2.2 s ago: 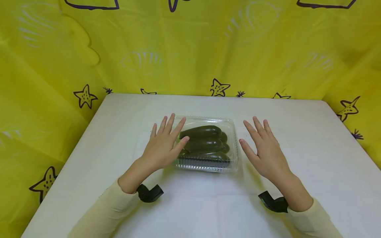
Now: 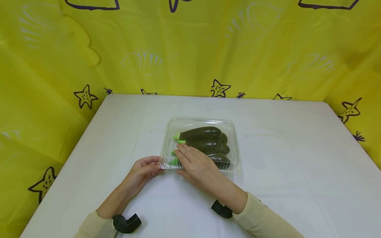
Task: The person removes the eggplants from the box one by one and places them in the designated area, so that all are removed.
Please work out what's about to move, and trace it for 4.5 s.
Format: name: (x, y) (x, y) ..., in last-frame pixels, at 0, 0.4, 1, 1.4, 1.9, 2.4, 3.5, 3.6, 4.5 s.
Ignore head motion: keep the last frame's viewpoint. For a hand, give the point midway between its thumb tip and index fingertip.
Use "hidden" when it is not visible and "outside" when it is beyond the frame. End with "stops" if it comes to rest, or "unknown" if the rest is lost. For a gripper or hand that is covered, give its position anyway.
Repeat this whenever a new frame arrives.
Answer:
right hand: (179, 162) (178, 161) (172, 157) (163, 157) (162, 155) (162, 165) (158, 167) (159, 167) (155, 169)

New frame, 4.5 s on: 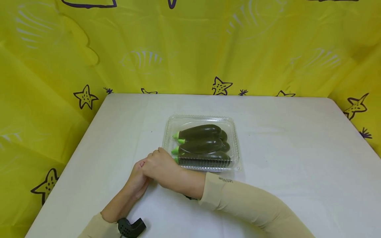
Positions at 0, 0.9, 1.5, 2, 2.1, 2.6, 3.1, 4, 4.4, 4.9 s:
clear plastic clamshell box: (201, 143) (202, 142) (202, 140) (201, 140) (201, 140) (201, 136) (201, 130) (201, 125) (202, 128) (201, 129)
right hand: (156, 169) (155, 155) (175, 133) (204, 127) (209, 124) (235, 108) (248, 87) (240, 94) (236, 102) (232, 103)

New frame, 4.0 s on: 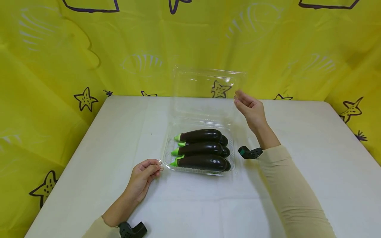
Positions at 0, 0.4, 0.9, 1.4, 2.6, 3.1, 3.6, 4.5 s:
dark purple eggplant: (201, 162) (201, 162) (201, 162) (201, 162) (201, 162) (203, 162) (202, 162) (236, 138)
right hand: (240, 96) (235, 105) (231, 105) (232, 105) (223, 146) (215, 164) (217, 164) (251, 149)

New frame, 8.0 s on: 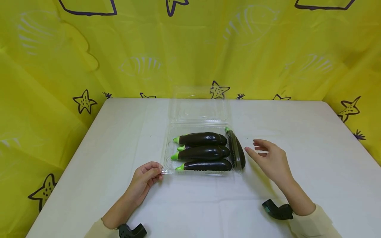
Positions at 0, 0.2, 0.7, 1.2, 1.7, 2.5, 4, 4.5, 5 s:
dark purple eggplant: (199, 153) (199, 153) (199, 153) (199, 153) (199, 153) (199, 153) (212, 141) (229, 134) (241, 135)
right hand: (253, 145) (248, 145) (237, 144) (220, 147) (208, 151) (209, 154) (225, 144) (245, 140) (257, 140)

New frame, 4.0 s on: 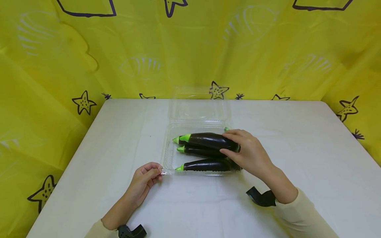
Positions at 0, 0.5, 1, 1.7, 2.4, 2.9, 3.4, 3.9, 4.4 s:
dark purple eggplant: (211, 141) (228, 134) (241, 135) (255, 136) (258, 140) (252, 142) (250, 145) (249, 147) (247, 148)
right hand: (225, 144) (244, 140) (257, 140) (269, 144) (271, 146) (264, 148) (261, 150) (260, 152) (256, 153)

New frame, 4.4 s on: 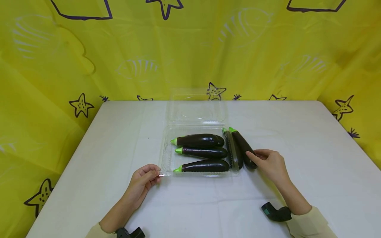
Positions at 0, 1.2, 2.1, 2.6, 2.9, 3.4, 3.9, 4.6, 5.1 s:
dark purple eggplant: (196, 140) (196, 140) (196, 140) (196, 140) (196, 140) (197, 140) (197, 139) (219, 132) (240, 134)
right hand: (254, 153) (258, 140) (228, 138) (216, 138) (211, 139) (205, 141) (206, 140) (229, 136) (250, 138)

